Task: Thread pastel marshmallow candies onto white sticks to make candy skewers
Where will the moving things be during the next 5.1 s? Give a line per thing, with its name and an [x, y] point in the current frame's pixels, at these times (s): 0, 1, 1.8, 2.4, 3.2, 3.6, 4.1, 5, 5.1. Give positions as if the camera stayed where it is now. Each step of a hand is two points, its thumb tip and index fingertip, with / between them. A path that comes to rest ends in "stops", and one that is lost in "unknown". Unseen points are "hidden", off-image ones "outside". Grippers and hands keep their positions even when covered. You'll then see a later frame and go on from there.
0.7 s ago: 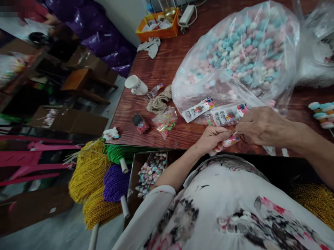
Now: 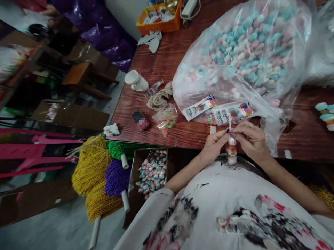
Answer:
wrapped marshmallow skewer: [232, 146] [228, 142] [228, 150] [228, 146] [222, 149] [219, 151] [219, 147] [219, 140] [220, 140]
left hand: [229, 135]/[235, 133] [232, 136]/[231, 134] [228, 140]/[230, 143] [235, 138]/[231, 147] [230, 147]/[230, 148] [231, 145]/[227, 146] [238, 146]/[237, 148] [226, 131]/[224, 131] [227, 131]/[225, 131]
right hand: [234, 134]/[230, 133] [239, 134]/[238, 134] [234, 143]/[232, 143] [236, 135]/[233, 138] [238, 144]/[238, 148] [239, 147]/[232, 145] [245, 142]/[243, 145] [247, 133]/[247, 136] [252, 130]/[250, 133]

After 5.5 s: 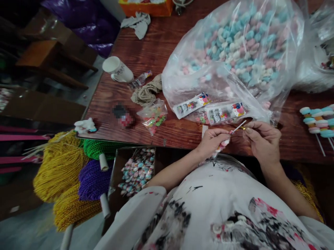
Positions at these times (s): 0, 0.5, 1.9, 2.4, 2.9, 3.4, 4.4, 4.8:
wrapped marshmallow skewer: [222, 144] [222, 143] [225, 146] [218, 159] [213, 165] [215, 152] [221, 125] [194, 147]
gold twist tie: [243, 128] [238, 134] [231, 140] [231, 149] [230, 156] [229, 164] [226, 121] hidden
left hand: [232, 136]/[230, 136] [232, 136]/[230, 138] [231, 141]/[230, 143] [232, 156]/[228, 156] [227, 174]/[228, 170] [218, 150]/[216, 143] [223, 134]/[226, 126] [195, 154]/[199, 152]
right hand: [246, 130]/[246, 127] [241, 138]/[241, 133] [230, 144]/[231, 143] [238, 154]/[231, 157] [235, 170]/[231, 173] [233, 162]/[229, 166] [228, 127]/[227, 129] [201, 160]/[204, 159]

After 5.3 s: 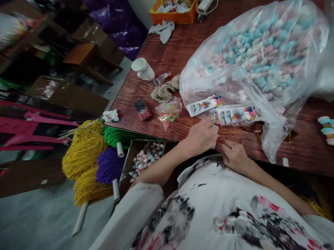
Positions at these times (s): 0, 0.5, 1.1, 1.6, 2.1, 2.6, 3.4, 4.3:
pastel marshmallow skewer: hidden hidden hidden hidden [306, 119] [256, 118] [250, 127] [251, 130]
left hand: [217, 135]/[214, 132] [229, 120]/[232, 117] [231, 118]/[232, 118] [229, 119]/[229, 119] [227, 115]/[221, 119] [228, 117]/[220, 120] [228, 123]/[225, 126] [227, 123]/[227, 127]
right hand: [221, 149]/[218, 150] [226, 138]/[222, 135] outside outside [313, 139]/[317, 135] [285, 132]/[283, 130] [280, 141]/[272, 137] [284, 146]/[275, 140]

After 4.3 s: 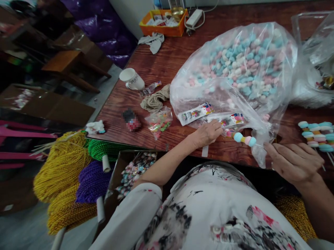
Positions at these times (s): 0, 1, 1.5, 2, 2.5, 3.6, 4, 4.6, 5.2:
pastel marshmallow skewer: [241, 138] [238, 139] [237, 141] [231, 143] [231, 144] [231, 142] [223, 145] [212, 157] hidden
printed clear candy wrapper: [224, 128] [225, 133] [226, 138] [224, 140] [227, 143] [231, 142] [223, 145] [211, 157] hidden
left hand: [218, 131]/[219, 134] [220, 136]/[228, 131] [220, 141]/[229, 137] [220, 140]/[227, 137] [224, 146]/[228, 144] [239, 139]/[232, 142] [228, 138]/[229, 139] [224, 148]/[220, 154] [221, 169]/[219, 172]
right hand: [270, 152]/[263, 147] [268, 155]/[260, 149] [266, 149]/[258, 143] [258, 152]/[251, 152] [256, 150]/[249, 149] [244, 140]/[237, 142] [228, 144]/[228, 143] [225, 145]/[223, 144] [229, 167]/[228, 173]

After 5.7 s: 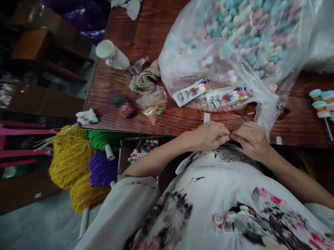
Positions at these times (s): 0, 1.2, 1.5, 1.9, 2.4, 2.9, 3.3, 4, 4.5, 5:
pastel marshmallow skewer: hidden [222, 131] [221, 132] [224, 130] [211, 151] [212, 152] [210, 138] [207, 113] [160, 139] hidden
printed clear candy wrapper: hidden hidden hidden hidden [211, 151] [212, 152] [210, 137] [207, 111] [160, 139] hidden
gold twist tie: hidden [226, 124] [222, 123] [225, 123] [230, 144] [231, 157] hidden hidden hidden hidden
left hand: [229, 141]/[225, 144] [227, 129]/[229, 132] [226, 131]/[224, 135] [229, 129]/[226, 136] [229, 155]/[227, 153] [226, 157]/[224, 158] [239, 146]/[236, 147] [208, 130]/[218, 124] [153, 150]/[157, 146] [213, 113]/[215, 111]
right hand: [231, 136]/[229, 139] [231, 131]/[225, 129] [229, 133]/[224, 129] [229, 133]/[231, 130] [238, 152]/[230, 153] [237, 155]/[229, 155] [235, 126]/[235, 130] [218, 133]/[213, 134] [202, 142]/[199, 140] [233, 133]/[227, 133]

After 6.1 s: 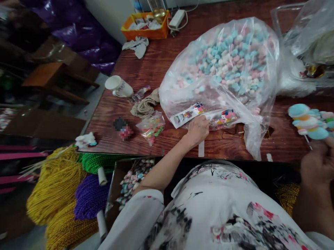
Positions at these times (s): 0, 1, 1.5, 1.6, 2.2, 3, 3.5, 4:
pastel marshmallow skewer: [308, 122] [227, 131] [228, 142] [229, 143] [230, 144] [227, 144] [242, 148] [228, 167]
printed clear candy wrapper: [219, 119] [215, 127] [222, 140] [223, 142] [225, 143] [227, 142] [239, 147] [227, 161]
left hand: [209, 125]/[210, 127] [214, 130]/[218, 125] [220, 142]/[223, 140] [223, 144]/[225, 142] [235, 156]/[229, 146] [232, 149]/[227, 144] [248, 160]/[241, 153] [241, 157]/[237, 159]
right hand: [298, 141]/[283, 140] [252, 136]/[247, 135] [245, 144]/[240, 144] [245, 142]/[241, 144] [239, 145]/[238, 146] [239, 141]/[236, 143] [253, 143]/[249, 147] [250, 150]/[247, 154]

